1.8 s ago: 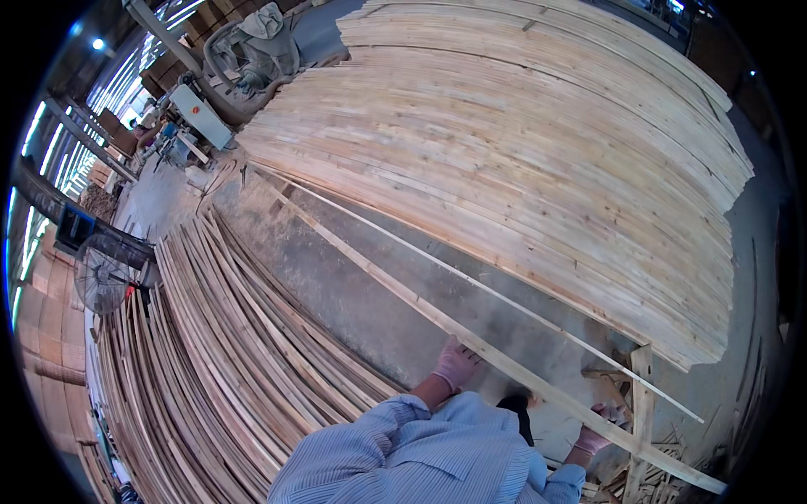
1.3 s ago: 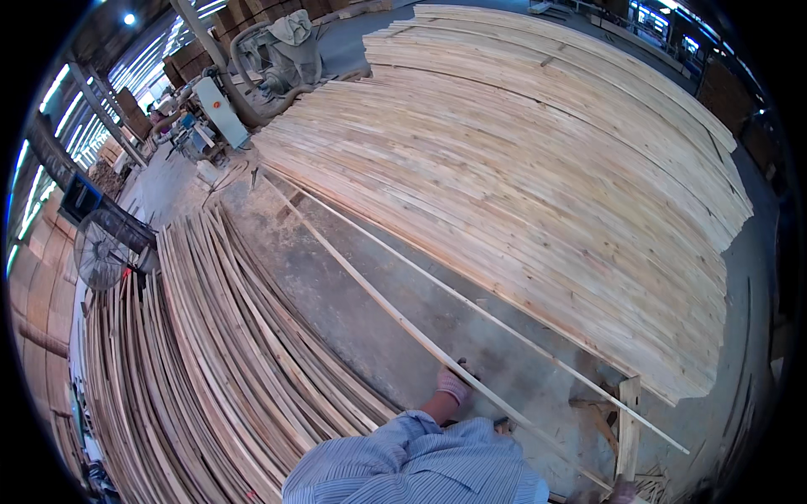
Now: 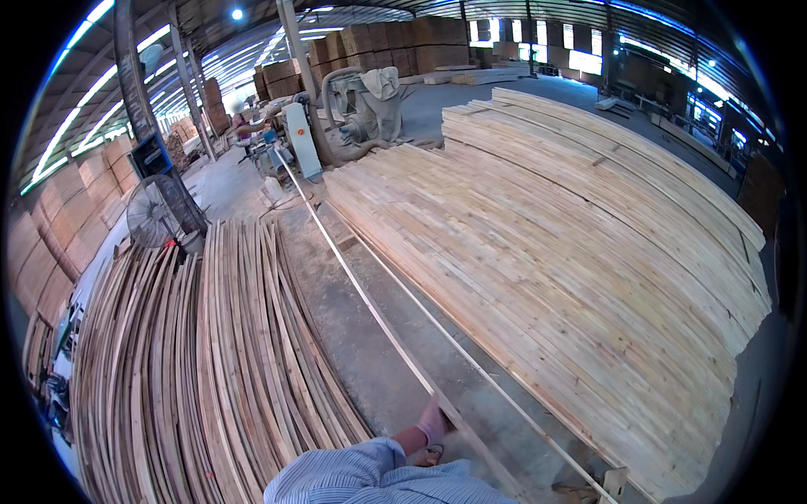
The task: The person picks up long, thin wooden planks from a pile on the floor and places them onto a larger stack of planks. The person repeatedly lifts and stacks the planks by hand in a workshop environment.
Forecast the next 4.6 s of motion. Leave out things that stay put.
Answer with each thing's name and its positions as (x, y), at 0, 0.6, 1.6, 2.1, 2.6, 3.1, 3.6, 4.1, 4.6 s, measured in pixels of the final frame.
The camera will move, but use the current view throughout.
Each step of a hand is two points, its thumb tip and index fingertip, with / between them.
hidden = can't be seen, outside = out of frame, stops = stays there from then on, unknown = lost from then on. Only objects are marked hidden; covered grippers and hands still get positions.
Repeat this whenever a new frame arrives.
long thin wooden plank: (385, 328) (376, 318) (393, 312) (369, 300) (353, 226) (353, 226) (353, 226) (353, 226) hidden
long thin wooden plank: (469, 359) (469, 359) (469, 359) (469, 359) (469, 359) (594, 374) (581, 357) (490, 352) (416, 311)
left hand: (440, 395)/(458, 403) (446, 395)/(456, 401) (454, 420)/(459, 426) (399, 336)/(410, 343) (379, 386)/(385, 400) (369, 447)/(375, 460) (402, 447)/(406, 457) (462, 408)/(462, 416) (461, 423)/(461, 425)
right hand: outside outside (471, 425)/(484, 428) outside outside (566, 474)/(579, 465) (565, 481)/(568, 479) outside outside

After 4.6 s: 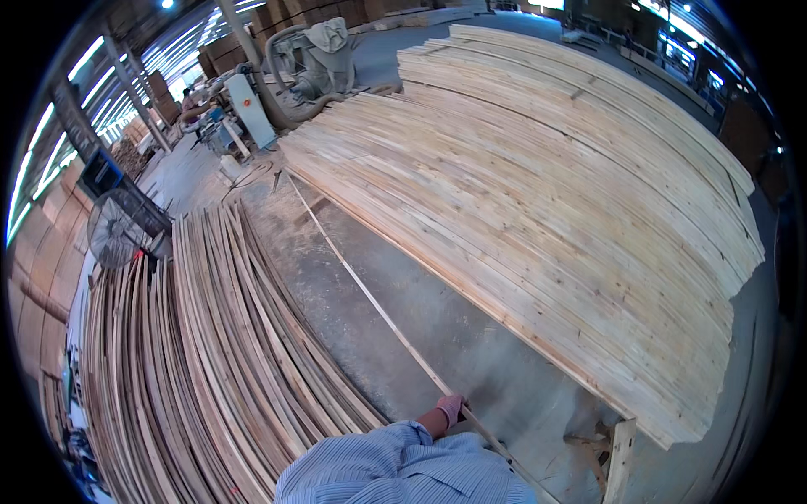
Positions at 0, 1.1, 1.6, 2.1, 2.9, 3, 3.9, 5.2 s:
long thin wooden plank: (401, 338) (353, 300) (370, 313) (374, 327) (371, 315) (366, 315) (350, 282) (316, 227)
left hand: (467, 399)/(468, 402) (451, 382)/(452, 383) (442, 371)/(446, 371) (454, 398)/(463, 401) (426, 360)/(434, 361) (441, 382)/(450, 383) (456, 384)/(463, 391) (424, 441)/(421, 439)
right hand: outside outside/(590, 503) outside outside/(594, 502) outside outside (486, 418)/(499, 418) (543, 502)/(541, 502)

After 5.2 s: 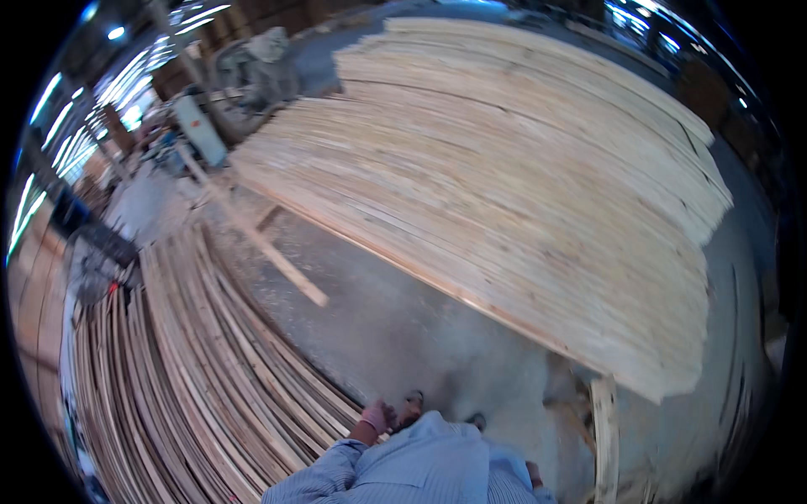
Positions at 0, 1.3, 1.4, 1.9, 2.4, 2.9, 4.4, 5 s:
bundle of wooden planks: hidden hidden hidden hidden (551, 354) (481, 327) (422, 316) (422, 316)
long thin wooden plank: hidden hidden hidden hidden hidden hidden (369, 329) (330, 315)
left hand: (384, 418)/(381, 417) (477, 316)/(478, 317) (480, 319)/(483, 320) (486, 321)/(489, 323) (489, 308)/(487, 309) (467, 335)/(466, 342) (479, 392)/(477, 392) (430, 376)/(428, 377)
right hand: (522, 467)/(521, 467) (517, 387)/(529, 379) (521, 387)/(531, 378) (534, 388)/(542, 384) (533, 386)/(539, 382) (523, 387)/(528, 382) (613, 472)/(618, 469) (577, 458)/(576, 458)

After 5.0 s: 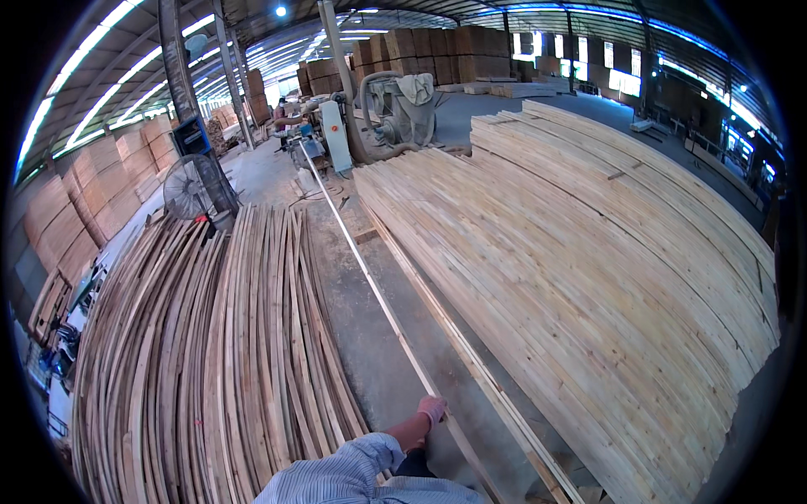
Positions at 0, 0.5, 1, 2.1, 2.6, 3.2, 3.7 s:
long thin wooden plank: (391, 321) (382, 310) (386, 314) (390, 321) (403, 339) (477, 411) (436, 343)
left hand: (445, 410)/(442, 411) (438, 386)/(436, 394) (460, 441)/(463, 447) (439, 400)/(458, 406) (417, 364)/(433, 370) (426, 363)/(445, 374) (423, 363)/(445, 371)
right hand: outside outside (481, 487)/(482, 488) (506, 499)/(517, 488) outside outside outside

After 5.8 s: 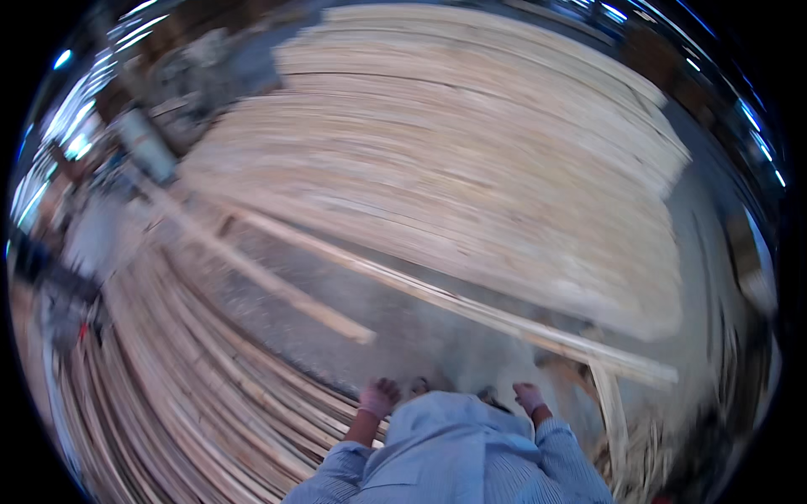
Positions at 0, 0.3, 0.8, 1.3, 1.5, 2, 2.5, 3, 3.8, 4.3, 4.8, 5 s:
long thin wooden plank: hidden hidden hidden (474, 308) (469, 307) (436, 311) (374, 319) (339, 332) (289, 392) (286, 397) (285, 400) (277, 396)
left hand: (391, 399)/(391, 390) (388, 416)/(390, 409) (403, 432)/(397, 431) (419, 455)/(420, 467) (426, 449)/(428, 460) (429, 367)/(432, 372) (434, 347)/(442, 351) (466, 373)/(472, 376) (377, 394)/(379, 390) (338, 393)/(339, 389) (426, 420)/(420, 404) (437, 394)/(440, 376)
right hand: (514, 385)/(513, 388) (548, 429)/(548, 435) (550, 366)/(552, 368) (549, 338)/(553, 332) (555, 339)/(554, 335) (568, 365)/(568, 363) (600, 424)/(598, 419) (626, 414)/(626, 411) (519, 411)/(515, 404) (521, 414)/(523, 409) (496, 423)/(502, 403) (508, 408)/(509, 378)

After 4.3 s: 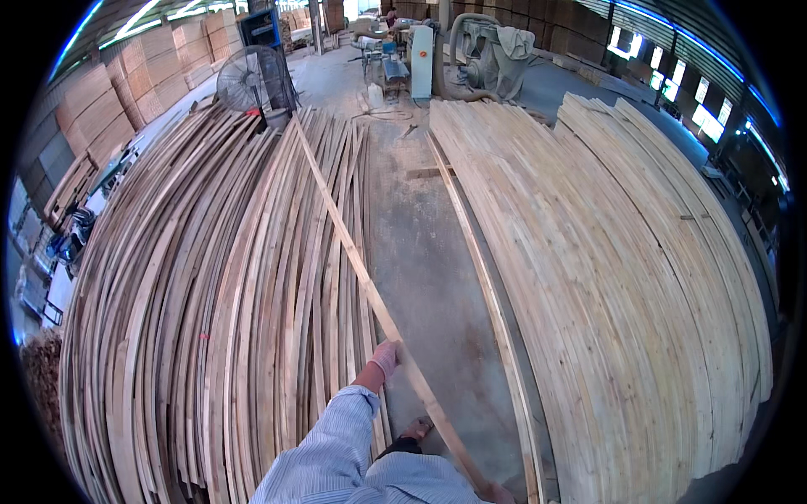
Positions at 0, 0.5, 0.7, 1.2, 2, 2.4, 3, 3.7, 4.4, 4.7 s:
long thin wooden plank: (378, 306) (384, 305) (400, 293) (118, 59) hidden hidden hidden hidden hidden hidden
long thin wooden plank: hidden hidden hidden hidden hidden hidden hidden (515, 387) (492, 371) (490, 396)
left hand: (404, 346)/(406, 345) (439, 421)/(453, 407) (475, 411)/(494, 402) (177, 113)/(174, 96) (314, 476)/(308, 469) (346, 435)/(345, 441) (372, 454)/(368, 452) (430, 450)/(423, 447) (483, 379)/(493, 394) (489, 383)/(498, 397)
right hand: (480, 491)/(483, 491) (465, 475)/(482, 470) (497, 468)/(522, 451) (499, 451)/(513, 432) (476, 475)/(478, 470) (502, 482)/(504, 481) (518, 500)/(524, 501) (520, 503)/(525, 502) outside outside

